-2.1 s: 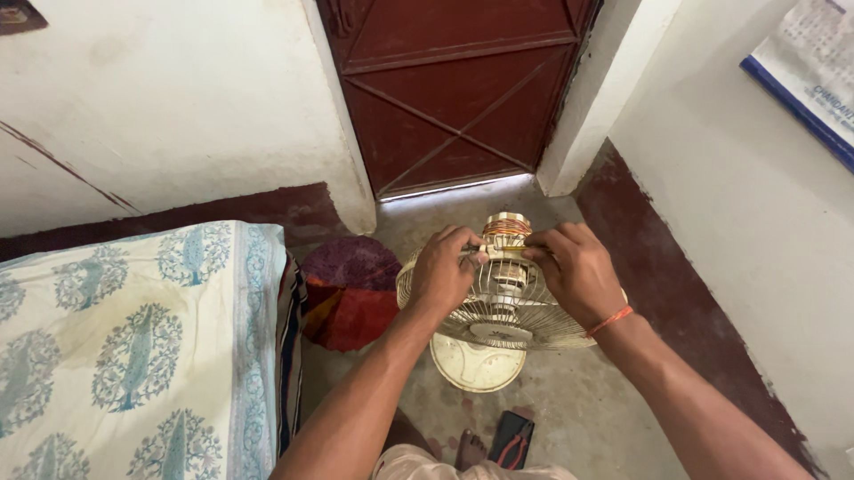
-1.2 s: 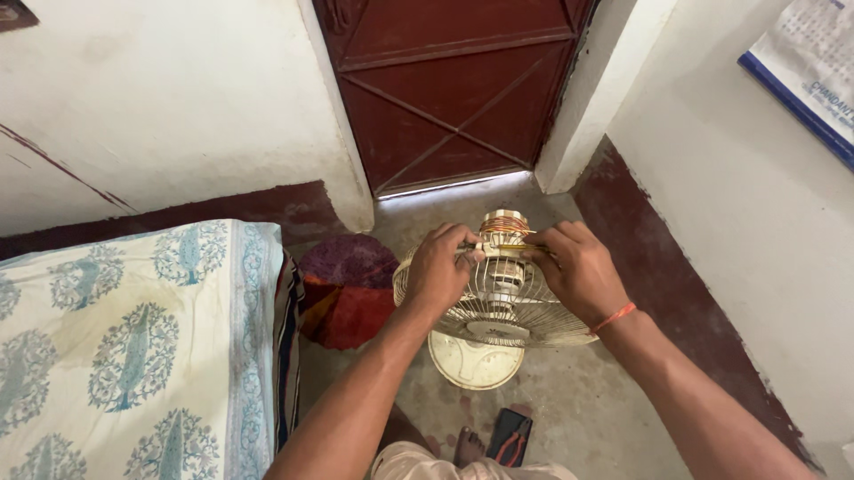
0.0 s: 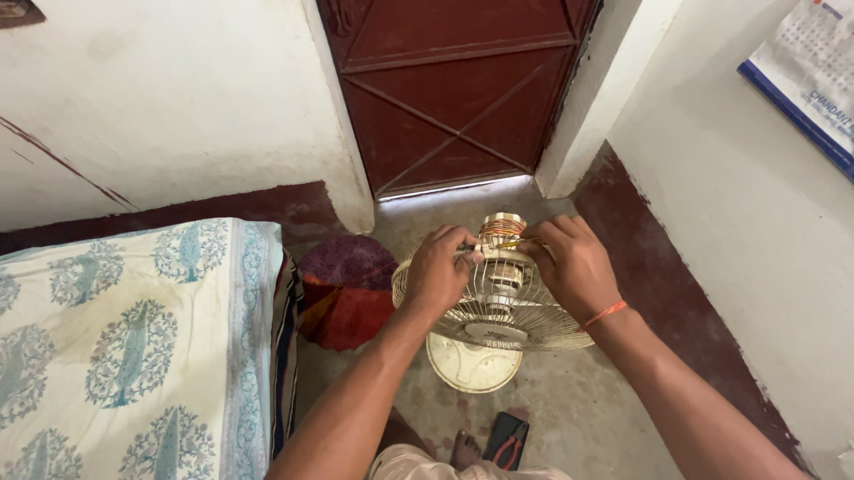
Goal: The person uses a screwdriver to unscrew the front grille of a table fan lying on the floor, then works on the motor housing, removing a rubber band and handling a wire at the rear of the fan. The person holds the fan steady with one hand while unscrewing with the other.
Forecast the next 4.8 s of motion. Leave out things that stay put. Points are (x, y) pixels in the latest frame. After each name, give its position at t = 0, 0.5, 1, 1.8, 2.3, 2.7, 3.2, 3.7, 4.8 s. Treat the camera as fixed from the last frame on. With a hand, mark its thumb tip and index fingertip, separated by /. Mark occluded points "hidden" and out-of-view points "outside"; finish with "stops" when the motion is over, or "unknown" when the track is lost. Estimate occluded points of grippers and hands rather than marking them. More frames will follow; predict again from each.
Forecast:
yellow screwdriver: (523, 244) (521, 248) (524, 247) (520, 249) (520, 251) (531, 247) (554, 273) (554, 294) (626, 442)
left hand: (480, 254)/(473, 244) (480, 256)/(474, 245) (481, 256)/(475, 246) (480, 256)/(474, 244) (481, 256)/(473, 246) (481, 247)/(474, 230) (390, 226)/(490, 198) (385, 246)/(491, 213) (438, 364)/(557, 336)
right hand: (524, 248)/(528, 239) (522, 249)/(527, 244) (519, 256)/(526, 244) (521, 251)/(526, 245) (519, 250)/(529, 250) (537, 262)/(536, 248) (622, 234)/(524, 218) (618, 252)/(525, 230) (639, 412)/(625, 381)

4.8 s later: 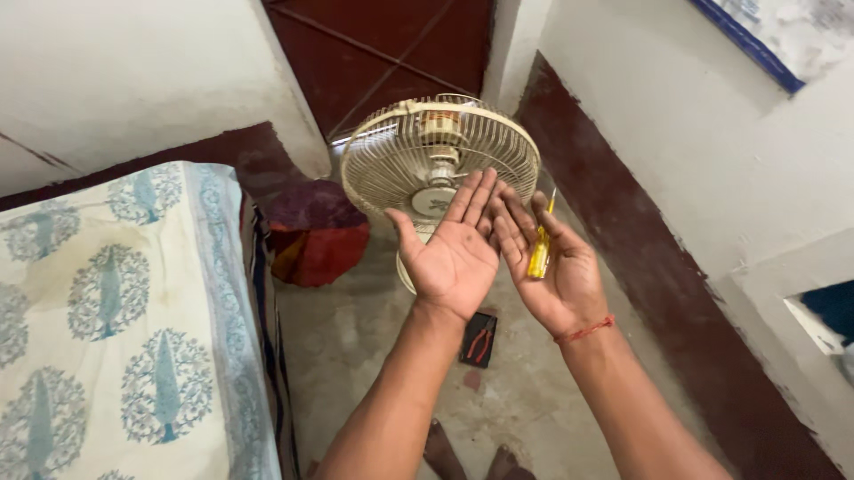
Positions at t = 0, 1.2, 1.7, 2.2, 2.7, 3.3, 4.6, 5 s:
yellow screwdriver: (542, 240) (542, 274) (517, 302) (511, 312) (492, 317) (478, 333) hidden hidden
left hand: (384, 206)/(481, 171) (436, 253)/(498, 224) (440, 281)/(487, 262) (440, 292)/(485, 277) (435, 300)/(474, 291) (450, 311)/(479, 317) (428, 298)/(470, 278) (421, 277)/(473, 251)
right hand: (548, 212)/(537, 194) (565, 253)/(539, 238) (541, 289)/(512, 272) (535, 301)/(508, 285) (508, 308)/(493, 298) (499, 316)/(478, 317) (539, 304)/(503, 282) (556, 276)/(512, 252)

